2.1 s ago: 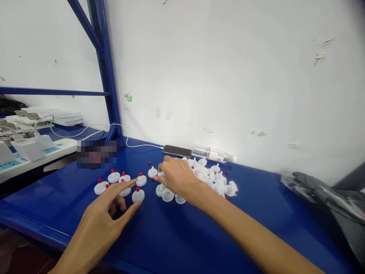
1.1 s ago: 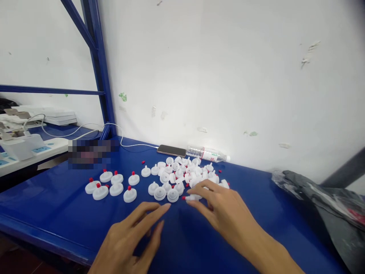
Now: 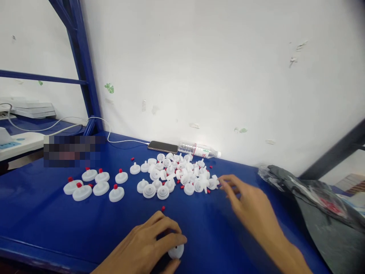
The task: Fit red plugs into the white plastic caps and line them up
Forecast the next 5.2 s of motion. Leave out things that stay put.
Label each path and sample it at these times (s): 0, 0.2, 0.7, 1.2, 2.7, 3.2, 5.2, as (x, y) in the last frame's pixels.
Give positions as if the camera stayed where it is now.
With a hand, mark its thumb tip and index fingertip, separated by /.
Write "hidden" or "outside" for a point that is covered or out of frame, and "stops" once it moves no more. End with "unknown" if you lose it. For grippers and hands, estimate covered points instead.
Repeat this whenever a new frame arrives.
white plastic nozzle cap: (176, 250) (175, 247) (175, 244) (172, 244) (93, 199) stops
white plastic nozzle cap: (135, 169) (135, 169) (135, 169) (135, 169) (118, 179) hidden hidden
left hand: (174, 253)/(192, 242) (170, 262)/(189, 232) (167, 261)/(184, 219) (167, 259)/(182, 210) (96, 213)/(95, 186) unknown
right hand: (221, 185)/(217, 186) (223, 180)/(220, 182) (225, 182)/(220, 177) (178, 240)/(165, 241) (117, 173)/(119, 175) (132, 159)/(131, 153) unknown

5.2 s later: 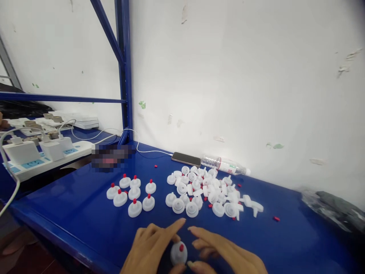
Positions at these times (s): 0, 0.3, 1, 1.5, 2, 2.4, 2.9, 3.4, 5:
white plastic nozzle cap: hidden (135, 231) (126, 216) stops
white plastic nozzle cap: (179, 205) (179, 205) (179, 205) (179, 205) (179, 205) (179, 205) (179, 205) (179, 205) (169, 209)
small red plug: hidden (135, 224) (126, 208) stops

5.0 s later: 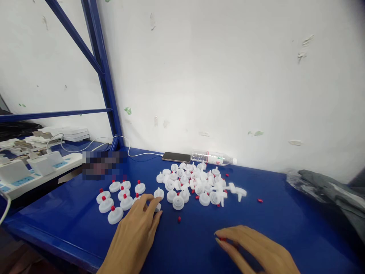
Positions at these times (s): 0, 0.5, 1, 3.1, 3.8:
white plastic nozzle cap: (156, 206) (163, 221) (172, 242) (139, 208) (139, 208)
white plastic nozzle cap: (204, 199) (204, 199) (204, 199) hidden (188, 249)
small red plug: hidden (200, 238) (181, 238) (139, 201) (139, 201)
small red plug: (260, 201) (260, 201) (260, 201) hidden (191, 242)

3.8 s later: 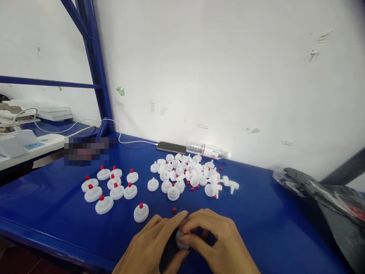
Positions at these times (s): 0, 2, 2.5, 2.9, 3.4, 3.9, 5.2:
white plastic nozzle cap: (182, 239) (142, 212) (142, 212) (139, 210) (129, 203) (116, 193) (116, 193)
white plastic nozzle cap: (173, 193) (165, 234) (160, 229) (152, 215) (145, 208) (133, 188) (133, 188)
white plastic nozzle cap: (167, 186) (167, 186) (167, 186) (165, 187) (174, 203) (183, 225) (166, 224)
small red plug: (174, 209) (175, 217) (164, 221) (153, 208) (146, 200) (133, 181) (133, 181)
small red plug: (185, 232) (142, 207) (142, 207) (137, 201) (130, 193) (116, 186) (116, 186)
left hand: (180, 245)/(185, 213) (158, 243)/(167, 211) (161, 234)/(166, 207) (149, 218)/(152, 195) (142, 209)/(147, 189) (152, 221)/(153, 192) (165, 230)/(171, 205)
right hand: (181, 237)/(179, 238) (176, 218)/(171, 219) (167, 226)/(157, 224) (168, 182)/(166, 177) (177, 199)/(174, 202) (187, 220)/(176, 222) (172, 216)/(168, 215)

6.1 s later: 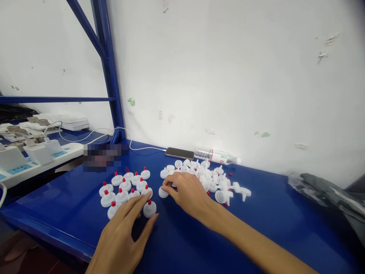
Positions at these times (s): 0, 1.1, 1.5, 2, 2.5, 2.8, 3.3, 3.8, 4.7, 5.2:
white plastic nozzle cap: (164, 192) (172, 233) (173, 233) (172, 232) (173, 232) (172, 234) (173, 231) (162, 203) stops
white plastic nozzle cap: (189, 195) (189, 195) (189, 195) (189, 195) (189, 195) (189, 195) (189, 195) (189, 196) (189, 198) (174, 233)
small red plug: hidden hidden (179, 216) (195, 225) (187, 225) (183, 225) (174, 225) (170, 212) (163, 193) (163, 193)
left hand: (152, 212)/(152, 192) (173, 240)/(178, 221) (174, 239)/(179, 221) (173, 239)/(178, 220) (174, 238)/(177, 210) (171, 237)/(174, 201) (171, 239)/(173, 206) (162, 234)/(162, 243) unknown
right hand: (164, 187)/(164, 188) (181, 195)/(179, 193) (177, 200)/(177, 206) (197, 229)/(193, 228) (191, 223)/(183, 221) (173, 225)/(164, 231) (176, 226)/(173, 230) (158, 196)/(160, 188) (190, 198)/(187, 194) (232, 202)/(230, 205)

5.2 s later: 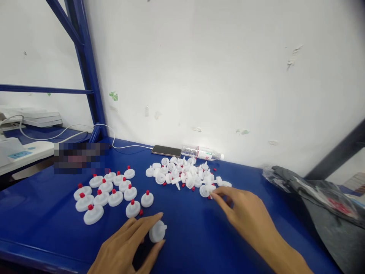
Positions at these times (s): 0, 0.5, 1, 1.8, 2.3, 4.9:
white plastic nozzle cap: (157, 231) (155, 228) (165, 237) (180, 245) (173, 211) (173, 210)
small red plug: (211, 197) (208, 209) (203, 226) (185, 211) (177, 204) (173, 202)
left hand: (159, 239)/(161, 213) (158, 236)/(155, 214) (162, 247)/(165, 214) unknown
right hand: (214, 195)/(212, 198) (211, 196)/(208, 198) (203, 228)/(199, 215) (188, 241)/(172, 235) (175, 207)/(169, 204) unknown

